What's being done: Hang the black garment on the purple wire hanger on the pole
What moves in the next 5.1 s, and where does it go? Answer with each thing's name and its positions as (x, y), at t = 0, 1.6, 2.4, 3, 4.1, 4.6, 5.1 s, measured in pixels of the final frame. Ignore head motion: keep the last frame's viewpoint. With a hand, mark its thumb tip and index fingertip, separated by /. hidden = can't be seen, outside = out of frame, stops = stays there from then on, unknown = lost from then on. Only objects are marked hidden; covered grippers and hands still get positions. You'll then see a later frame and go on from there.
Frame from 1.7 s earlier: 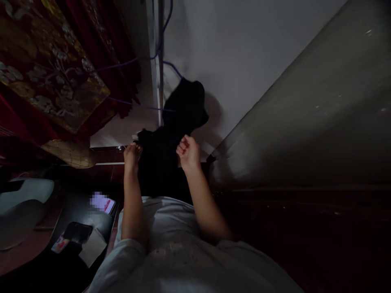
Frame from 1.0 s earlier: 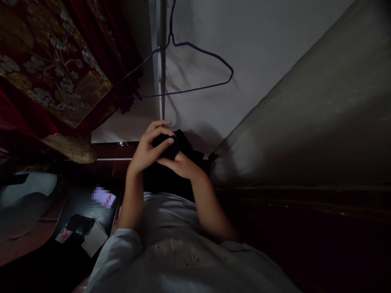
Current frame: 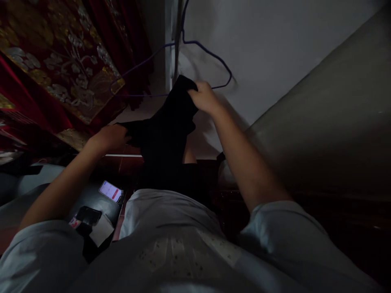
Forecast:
black garment: (166, 134) (193, 110) (202, 91) (167, 142) (177, 93) (177, 85) (176, 106)
purple wire hanger: (182, 44) (183, 36) outside (137, 67) (173, 21) (171, 31) (170, 40)

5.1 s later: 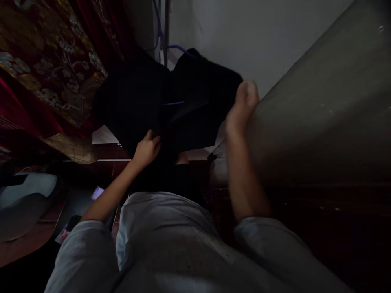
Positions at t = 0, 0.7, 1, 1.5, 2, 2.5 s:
black garment: (168, 110) (165, 112) (165, 110) (165, 109) (164, 110) (159, 111)
left hand: (160, 144)/(161, 143) (172, 159)/(159, 149) (173, 160)/(163, 151) (166, 160)/(167, 158) (164, 161)/(164, 160) (166, 160)/(166, 164)

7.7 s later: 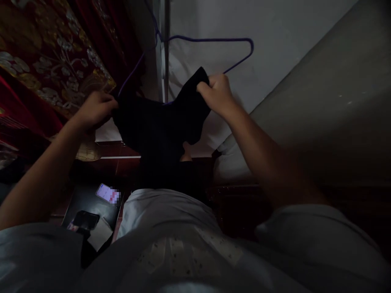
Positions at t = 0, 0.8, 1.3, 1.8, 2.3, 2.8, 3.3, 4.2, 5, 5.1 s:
black garment: (162, 134) (167, 120) (180, 109) (179, 104) (153, 145) (151, 198) (160, 119) (163, 109) (159, 111) (159, 111)
purple wire hanger: (159, 42) (156, 46) (157, 40) (154, 36) (105, 78) hidden (187, 53) (167, 41) stops
left hand: (120, 107)/(116, 112) (116, 78)/(111, 51) (150, 60)/(150, 50) (135, 60)/(133, 57) (118, 50)/(130, 74) (174, 150)/(186, 113) unknown
right hand: (197, 86)/(209, 93) (215, 79)/(215, 86) unknown

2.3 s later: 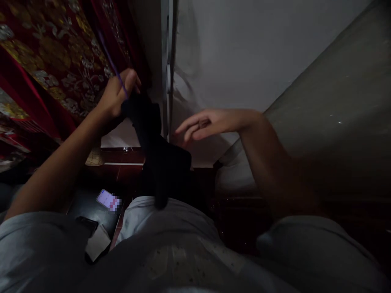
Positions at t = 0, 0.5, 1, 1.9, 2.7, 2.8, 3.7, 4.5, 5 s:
black garment: (158, 151) (158, 196) (164, 127) (168, 118) (164, 120) (164, 119) (166, 123) (176, 128) (166, 118)
purple wire hanger: (124, 91) (154, 161) (192, 73) (177, 66) stops
left hand: (135, 68)/(141, 87) (181, 153)/(190, 123) unknown

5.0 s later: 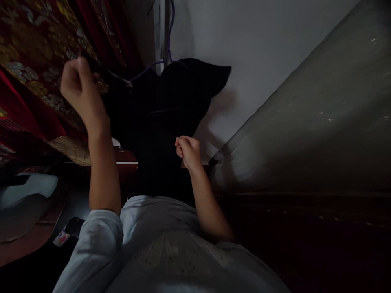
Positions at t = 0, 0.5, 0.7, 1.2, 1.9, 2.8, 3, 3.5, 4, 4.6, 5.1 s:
black garment: (159, 118) (167, 145) (165, 159) (168, 170) (161, 149) (156, 147) (160, 145) (183, 126) (177, 126) (183, 135) (139, 161)
purple wire hanger: (169, 60) (169, 60) (169, 60) (169, 60) (169, 60) (170, 62) (173, 59) (160, 55) (165, 61) (145, 62) (104, 133)
left hand: (80, 66)/(93, 79) (113, 139)/(125, 143) (134, 137)/(137, 139) (171, 157)/(177, 162) (131, 148)/(123, 156) (138, 79)/(140, 76) (144, 81)/(145, 82) (134, 76)/(136, 74) (136, 76)/(129, 74) (132, 58)/(160, 66) (114, 141)/(115, 149)
right hand: (174, 137)/(175, 144) (189, 139)/(188, 145) (185, 143)/(189, 135) (181, 160)/(179, 154) (181, 102)/(186, 108) (180, 112)/(186, 118) (187, 111)/(186, 110) (225, 85)/(219, 90) unknown

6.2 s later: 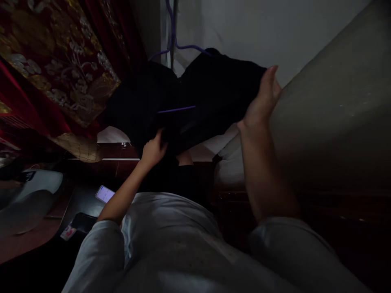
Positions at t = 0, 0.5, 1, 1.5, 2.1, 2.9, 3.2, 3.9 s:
black garment: (180, 110) (170, 113) (175, 113) (173, 113) (175, 111) (174, 113) (178, 118) (170, 117)
left hand: (165, 145)/(165, 129) (168, 161)/(167, 161) (173, 166)/(159, 151) (173, 165)/(154, 150) (172, 160)/(173, 159) (171, 119)/(169, 103) (182, 85)/(180, 85) (116, 132)/(121, 138)
right hand: (278, 66)/(255, 78) (195, 151)/(197, 152) (173, 161)/(177, 165) (174, 160)/(177, 167) (174, 160)/(173, 163) (178, 85)/(182, 97) (179, 87)/(187, 97) (176, 146)/(179, 150)

